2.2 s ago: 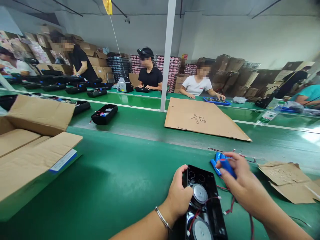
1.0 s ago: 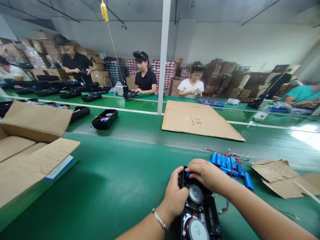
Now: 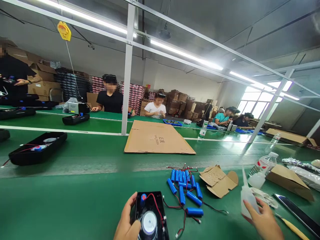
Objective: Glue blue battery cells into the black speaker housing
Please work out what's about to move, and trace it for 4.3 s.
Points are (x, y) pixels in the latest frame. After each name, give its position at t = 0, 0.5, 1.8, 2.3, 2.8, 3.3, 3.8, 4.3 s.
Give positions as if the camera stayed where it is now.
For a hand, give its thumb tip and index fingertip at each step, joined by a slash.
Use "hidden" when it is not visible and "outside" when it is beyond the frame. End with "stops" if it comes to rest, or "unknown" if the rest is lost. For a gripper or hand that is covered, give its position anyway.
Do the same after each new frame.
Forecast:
black speaker housing: (150, 221) (151, 219) outside stops
blue battery cell: (143, 199) (145, 198) hidden hidden hidden hidden hidden (147, 204)
translucent glue bottle with long nozzle: (249, 200) (205, 172) (119, 204) (118, 205) (118, 207) (116, 208) (117, 208) (128, 210)
left hand: (137, 220)/(136, 194) (137, 220)/(136, 196) (147, 222)/(142, 199) (147, 222)/(142, 198) (147, 223)/(142, 199) (148, 225)/(143, 200) (147, 225)/(142, 201) (145, 222)/(142, 202)
right hand: (244, 199)/(250, 198) (213, 178)/(211, 166) (137, 207)/(142, 180) (136, 209)/(141, 181) (136, 209)/(140, 181) (134, 211)/(139, 183) (134, 211)/(139, 183) (144, 210)/(145, 186)

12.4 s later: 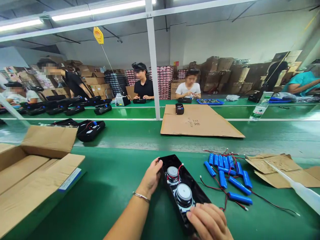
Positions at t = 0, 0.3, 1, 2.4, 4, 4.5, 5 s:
black speaker housing: (183, 191) (181, 199) (184, 199) (184, 197) stops
left hand: (163, 162)/(162, 157) (168, 174)/(165, 159) (172, 170)/(170, 160) (174, 176)/(171, 159) stops
right hand: (196, 226)/(192, 214) (200, 198)/(195, 192) unknown

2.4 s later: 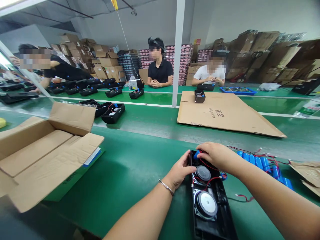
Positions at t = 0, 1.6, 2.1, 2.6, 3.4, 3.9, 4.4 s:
translucent glue bottle with long nozzle: outside outside hidden hidden (241, 142) (220, 142) (213, 143)

